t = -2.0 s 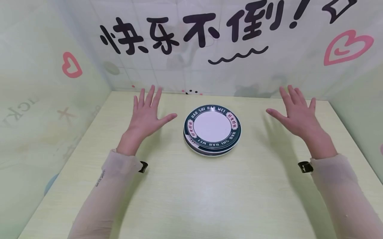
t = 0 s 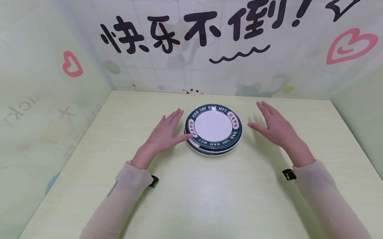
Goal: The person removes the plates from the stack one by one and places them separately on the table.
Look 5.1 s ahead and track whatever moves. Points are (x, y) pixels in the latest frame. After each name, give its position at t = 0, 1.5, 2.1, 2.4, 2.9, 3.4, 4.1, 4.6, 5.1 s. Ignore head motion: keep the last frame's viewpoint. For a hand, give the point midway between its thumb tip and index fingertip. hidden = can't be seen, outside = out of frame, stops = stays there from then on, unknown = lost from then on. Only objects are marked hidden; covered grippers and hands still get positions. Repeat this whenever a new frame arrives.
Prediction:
white plate with lettered dark green rim: (214, 126) (214, 126) (214, 126) (214, 125) (215, 126) (216, 126) (220, 127) stops
left hand: (182, 122) (186, 129) stops

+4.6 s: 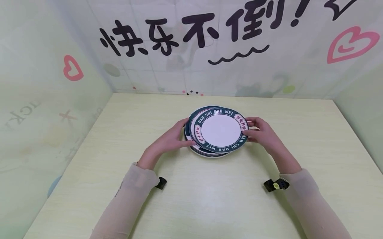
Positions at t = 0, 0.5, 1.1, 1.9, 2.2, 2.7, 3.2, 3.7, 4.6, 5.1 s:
white plate with lettered dark green rim: (221, 129) (222, 130) (225, 129) (231, 121) (235, 119) (240, 118) (244, 115) (247, 114) (252, 110) (255, 108)
right hand: (238, 125) (240, 125) (244, 124) (250, 119) (254, 118) (259, 117) (263, 116) (266, 115) (270, 113) (273, 113)

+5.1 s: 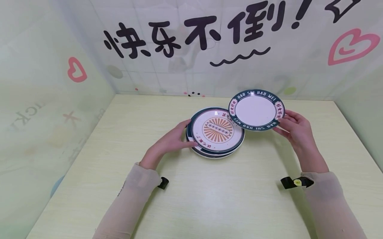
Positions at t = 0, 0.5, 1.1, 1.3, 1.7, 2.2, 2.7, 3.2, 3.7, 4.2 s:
white plate with lettered dark green rim: (257, 110) (260, 108) (264, 106) (265, 106) (265, 108) (265, 110) stops
right hand: (274, 114) (276, 112) (279, 112) (280, 112) (279, 114) (278, 115) (279, 117) (282, 118) (283, 116) (278, 115)

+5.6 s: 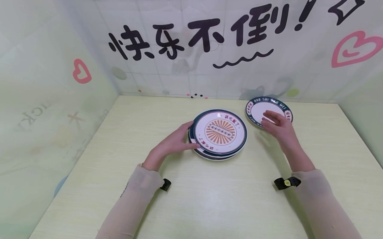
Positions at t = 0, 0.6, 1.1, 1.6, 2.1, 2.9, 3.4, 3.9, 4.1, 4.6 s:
right hand: (258, 117) (250, 119) (245, 121) (241, 122) (238, 124) (237, 126) (237, 125) (238, 125) stops

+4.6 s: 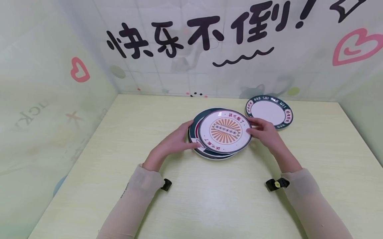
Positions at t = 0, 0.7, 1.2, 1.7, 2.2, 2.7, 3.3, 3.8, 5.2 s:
white plate with orange sunburst: (226, 131) (228, 131) (228, 131) (229, 132) (231, 131) (235, 127) (244, 120) (249, 119) (263, 113)
right hand: (241, 124) (244, 124) (245, 124) (246, 124) (248, 124) (253, 121) (263, 117) (268, 115) (282, 113)

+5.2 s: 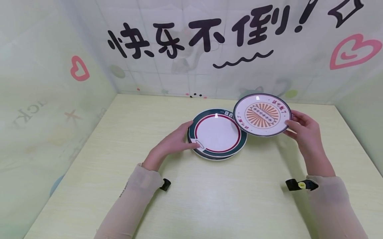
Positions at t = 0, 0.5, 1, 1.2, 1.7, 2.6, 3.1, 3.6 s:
white plate with orange sunburst: (262, 115) (268, 114) (277, 113) (281, 113) (289, 112) (300, 112) (306, 113) (310, 115)
right hand: (281, 115) (286, 115) (294, 114) (298, 115) (306, 117) (315, 122) (319, 124) (322, 126)

